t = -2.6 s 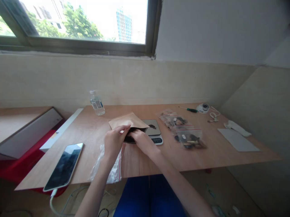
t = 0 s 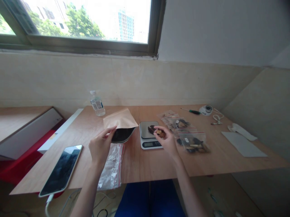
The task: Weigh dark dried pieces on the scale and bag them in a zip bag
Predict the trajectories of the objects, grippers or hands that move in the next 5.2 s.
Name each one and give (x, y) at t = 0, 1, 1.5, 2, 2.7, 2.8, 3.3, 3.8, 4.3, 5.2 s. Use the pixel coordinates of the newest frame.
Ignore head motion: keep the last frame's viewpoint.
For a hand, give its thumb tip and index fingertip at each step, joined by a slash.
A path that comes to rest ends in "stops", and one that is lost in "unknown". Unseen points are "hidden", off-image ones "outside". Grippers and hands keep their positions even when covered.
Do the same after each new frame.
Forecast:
left hand: (115, 130)/(115, 127) (118, 130)/(119, 128) (122, 135)/(123, 131) (122, 134)/(123, 130) (119, 129)/(119, 126) (119, 129)/(118, 126) (118, 130)/(119, 127) (118, 131)/(118, 128) (119, 131)/(119, 128) (121, 135)/(122, 132)
right hand: (154, 133)/(153, 128) (146, 134)/(139, 133) unknown

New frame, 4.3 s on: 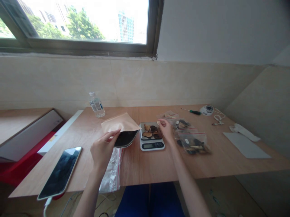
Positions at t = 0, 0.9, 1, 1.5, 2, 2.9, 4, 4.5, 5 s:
left hand: (117, 133)/(118, 130) (120, 137)/(121, 134) (120, 137)/(121, 134) (122, 137)/(124, 134) (110, 126)/(109, 124) (110, 127)/(110, 124) (121, 135)/(122, 131) (126, 145)/(128, 141) (122, 140)/(123, 136)

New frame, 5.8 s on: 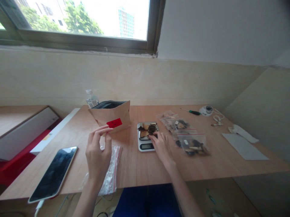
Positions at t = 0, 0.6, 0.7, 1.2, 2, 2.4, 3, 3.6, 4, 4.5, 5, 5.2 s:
clear zip bag with red seal: hidden (109, 158) (108, 158) (118, 147) (128, 151) (133, 149) (138, 152) (132, 149) (132, 149) (133, 148) (134, 149) (135, 150)
bunch of dark dried slices: (147, 130) (147, 130) (147, 130) (147, 130) (147, 131) (148, 131) (145, 133) (140, 129) (142, 130) (136, 128) (134, 149) (134, 149)
left hand: (109, 134)/(113, 130) (118, 167)/(113, 163) (116, 164)/(114, 165) (125, 162)/(126, 157) (120, 146)/(119, 149) (127, 144)/(125, 140) (131, 143)/(131, 138) (123, 144)/(124, 140) stops
right hand: (152, 137)/(149, 137) (143, 172)/(134, 169) (139, 175)/(129, 173) (126, 154)/(123, 155) (149, 135)/(151, 126) (152, 131)/(153, 129) (142, 135)/(143, 140) (137, 130)/(137, 123) (140, 130)/(140, 130) (139, 124)/(139, 130) (145, 125)/(143, 126) (152, 128)/(153, 120)

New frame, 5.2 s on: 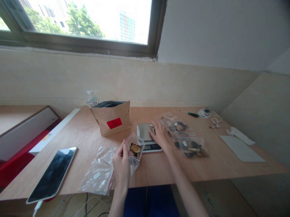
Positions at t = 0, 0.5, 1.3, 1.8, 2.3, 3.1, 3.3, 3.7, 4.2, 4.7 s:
clear zip bag with red seal: (135, 151) (135, 150) (132, 147) (144, 154) (148, 154) (148, 155) stops
bunch of dark dried slices: (135, 149) (135, 150) (132, 145) (143, 156) (147, 156) (148, 155) (148, 155) (149, 157) stops
left hand: (125, 145)/(126, 140) (126, 145)/(125, 140) (124, 145)/(122, 140) (129, 149)/(125, 143) (134, 146)/(135, 147) (133, 147)/(133, 148) (133, 147)/(134, 147) (134, 147)/(135, 147) (138, 148)/(139, 150) (138, 148)/(139, 149)
right hand: (152, 130)/(153, 122) (155, 126)/(154, 126) (138, 153)/(144, 133) (156, 147)/(150, 145) (162, 144)/(158, 147) (163, 145)/(161, 145) (165, 145)/(161, 144) (165, 145)/(162, 146) (162, 146)/(160, 146) (162, 146)/(160, 146)

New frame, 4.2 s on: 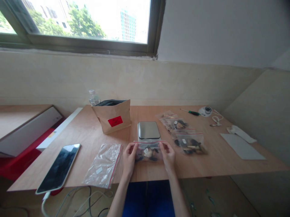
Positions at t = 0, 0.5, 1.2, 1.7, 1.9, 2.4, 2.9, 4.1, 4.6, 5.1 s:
clear zip bag with red seal: (148, 152) (149, 152) (148, 154) (146, 158) (146, 158) (146, 158) (145, 156) (144, 156) (144, 157) (175, 128)
bunch of dark dried slices: (148, 154) (149, 154) (148, 156) (147, 161) (145, 160) (146, 160) (145, 157) (145, 157) (144, 159) (175, 132)
left hand: (137, 144)/(138, 147) (137, 145)/(139, 146) (140, 147)/(141, 146) (142, 150)/(143, 152) (143, 151)/(143, 152) (140, 151)/(141, 152) (141, 150)/(143, 151) (139, 153)/(141, 153) (132, 147)/(134, 154) (114, 119)/(113, 112)
right hand: (160, 143)/(160, 143) (161, 143)/(159, 143) (157, 145)/(156, 142) (145, 150)/(145, 152) (147, 149)/(146, 153) (151, 147)/(150, 153) (147, 147)/(146, 151) (149, 148)/(148, 153) (158, 148)/(152, 152) (184, 128)/(179, 127)

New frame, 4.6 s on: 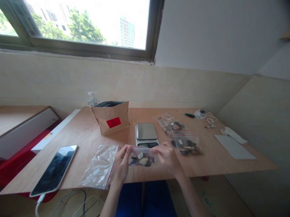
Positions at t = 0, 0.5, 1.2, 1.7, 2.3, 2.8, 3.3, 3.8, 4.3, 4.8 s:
brown kraft paper pouch with red label: (112, 118) (112, 118) (121, 129) (123, 132) (123, 128) (125, 126) (124, 122) (125, 123) (123, 125) (123, 127)
clear zip bag with red seal: (142, 157) (172, 130) (165, 129) stops
bunch of dark dried slices: (142, 160) (172, 134) (164, 132) stops
handful of dark dried slices: hidden hidden hidden hidden (125, 141) (133, 128) (147, 129) (145, 130) stops
left hand: (130, 147)/(132, 155) (114, 120)/(113, 114) (116, 126)/(115, 129) (127, 142)/(127, 146) (122, 135)/(124, 136) (121, 123)/(120, 126) (118, 119)/(118, 121) (119, 121)/(118, 123) (124, 132)/(125, 134) (124, 135)/(125, 137)
right hand: (156, 149)/(150, 152) (180, 129)/(176, 128) (131, 145)/(124, 134) unknown

